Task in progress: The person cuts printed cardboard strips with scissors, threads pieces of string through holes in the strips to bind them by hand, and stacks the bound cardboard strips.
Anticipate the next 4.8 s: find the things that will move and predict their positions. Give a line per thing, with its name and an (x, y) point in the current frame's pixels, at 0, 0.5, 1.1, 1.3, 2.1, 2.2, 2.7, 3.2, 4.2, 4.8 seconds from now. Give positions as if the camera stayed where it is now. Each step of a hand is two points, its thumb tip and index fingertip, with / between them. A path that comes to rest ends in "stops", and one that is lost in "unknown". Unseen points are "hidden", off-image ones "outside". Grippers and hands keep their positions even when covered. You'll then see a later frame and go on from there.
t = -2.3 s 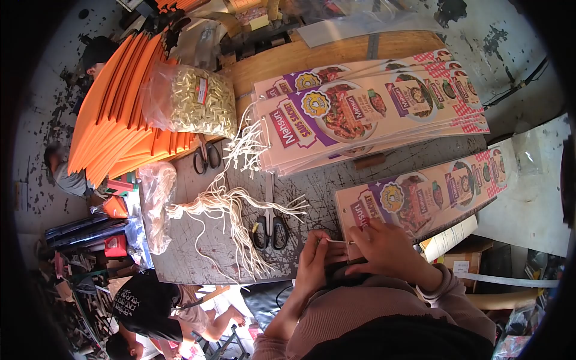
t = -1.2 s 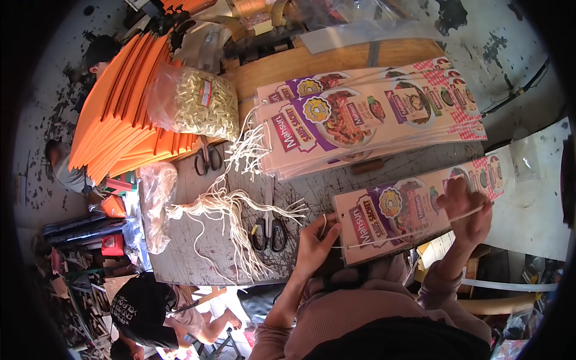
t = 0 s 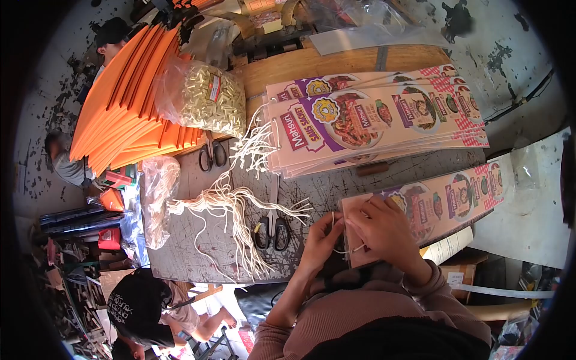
printed cardboard strip: (429, 207) (419, 207) (420, 206) (420, 206) (420, 206) (420, 206) (420, 206) (420, 206) (440, 216) (373, 118)
piece of white string: (356, 248) (315, 240) (316, 233) (318, 232) (314, 227) (315, 228) (309, 224) (309, 225) (325, 252) (276, 153)
left hand: (342, 222)/(346, 219) (275, 223)/(279, 220) (304, 233)/(323, 213) (300, 238)/(323, 208) (308, 231)/(310, 226) (307, 231)/(309, 224) (305, 223)/(306, 219) (293, 223)/(292, 222) (284, 267)/(264, 264) (262, 215)/(259, 201)
right hand: (354, 227)/(357, 217) (353, 218)/(364, 192) (317, 237)/(319, 229) (319, 234)/(323, 227) (319, 224)/(320, 220) (316, 223)/(319, 219) (315, 230)/(320, 222) (320, 230)/(315, 221) (454, 169)/(458, 180) (369, 117)/(372, 91)

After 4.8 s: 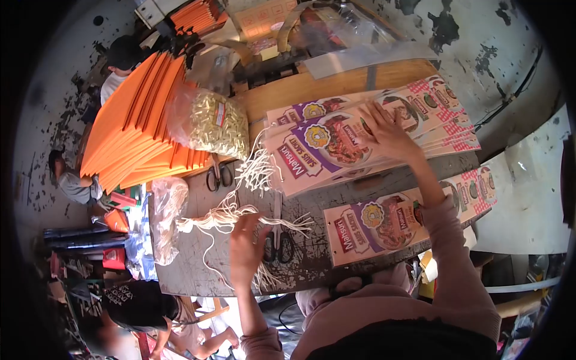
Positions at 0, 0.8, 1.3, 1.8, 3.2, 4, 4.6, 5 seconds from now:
printed cardboard strip: (416, 216) (416, 216) (416, 216) (416, 216) (416, 213) (419, 212) (404, 223) (411, 223)
piece of white string: hidden hidden (319, 240) (310, 237) (346, 255) (347, 257) (384, 239) (354, 282)
bundle of white strings: (227, 216) (239, 219) (248, 219) (250, 220) (234, 219) stops
left hand: (267, 228)/(264, 215) (303, 235)/(303, 230) (310, 234)/(306, 231) (236, 224)/(236, 208) (339, 266)/(336, 258) (331, 264)/(334, 265) (311, 242)/(326, 235) (311, 248)/(321, 243)
right hand: (361, 134)/(362, 110) (336, 233)/(333, 220) (328, 241)/(334, 231) (339, 240)/(339, 231) (355, 256)/(357, 251) (358, 264)/(364, 255) (464, 172)/(463, 190) (346, 241)/(347, 234)

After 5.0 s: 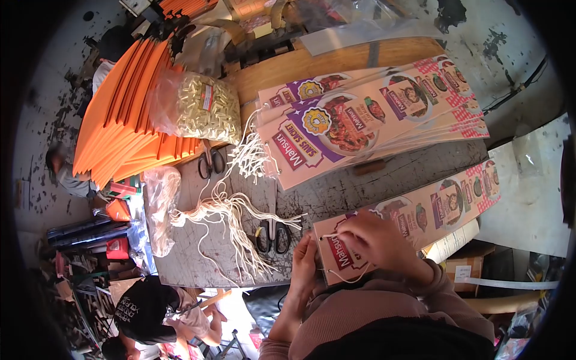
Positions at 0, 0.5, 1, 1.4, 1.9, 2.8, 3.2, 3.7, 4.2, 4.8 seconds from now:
piece of white string: (353, 278) (345, 282) (344, 281) (346, 281) (349, 283) (313, 261) (310, 259) (306, 241) (309, 245) (308, 254)
left hand: (309, 238)/(319, 233) (317, 243)/(323, 234) (318, 241)/(322, 231) (316, 241)/(325, 237) (327, 246)/(334, 243) (300, 246)/(300, 245) (288, 245)/(301, 239) (283, 254)/(304, 221) (276, 242)/(315, 212) (304, 260)/(304, 259)
right hand: (344, 237)/(346, 229) (329, 247)/(331, 240) (326, 248)/(327, 239) (329, 251)/(322, 239) (338, 256)/(336, 243) (312, 258)/(305, 241) (310, 250)/(308, 239) (308, 253)/(309, 243) (304, 300)/(303, 292) (309, 251)/(309, 248)

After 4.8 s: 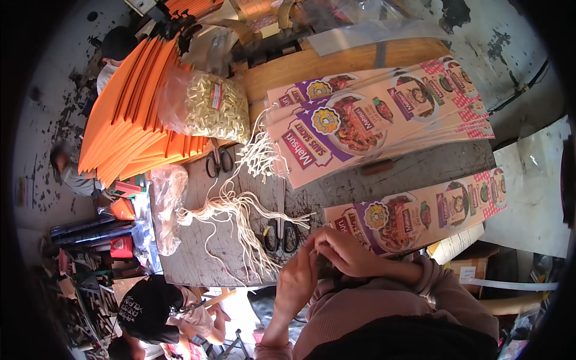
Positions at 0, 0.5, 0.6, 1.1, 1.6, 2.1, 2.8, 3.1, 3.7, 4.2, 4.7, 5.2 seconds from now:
printed cardboard strip: (420, 216) (420, 216) (420, 216) (420, 216) (420, 216) (424, 200) (435, 102) (373, 85) (363, 94) (364, 95) (364, 95) (366, 100)
piece of white string: (317, 253) (313, 240) (312, 240) (315, 234) (314, 238) (323, 202) (245, 155) (257, 114) stops
small brown block: (377, 166) (377, 166) (377, 166) (377, 166) (377, 166) (377, 166) (377, 166) (377, 166) (382, 167) (298, 205) hidden hidden
left hand: (312, 259)/(312, 258) (307, 247)/(309, 239) (306, 246)/(307, 239) (313, 238)/(310, 233) (308, 244)/(301, 239) (319, 224)/(305, 207) (268, 183)/(255, 169) (265, 132)/(253, 123) (366, 189)/(370, 167) (294, 204)/(290, 197) (234, 177)/(213, 166) (262, 122)/(268, 127)
right hand: (318, 250)/(318, 246) (318, 245)/(318, 237) (316, 245)/(317, 238) (323, 235)/(319, 233) (326, 235)/(323, 224) (493, 177)/(501, 170) (510, 89)/(512, 85) (454, 75)/(459, 66) (456, 77)/(463, 80) (458, 77)/(463, 80) (460, 75)/(466, 82) (467, 80)/(470, 99)

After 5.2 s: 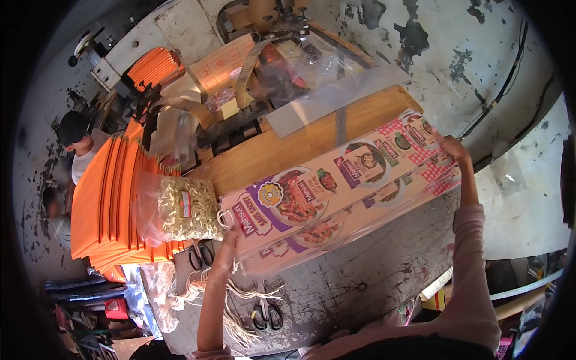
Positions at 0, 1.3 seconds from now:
printed cardboard strip: (328, 184) (376, 248)
stack of printed cardboard strips: (337, 200) (371, 239)
left hand: (232, 224)/(240, 221) (270, 309)/(255, 268)
right hand: (432, 130)/(436, 145) (486, 168)/(484, 153)

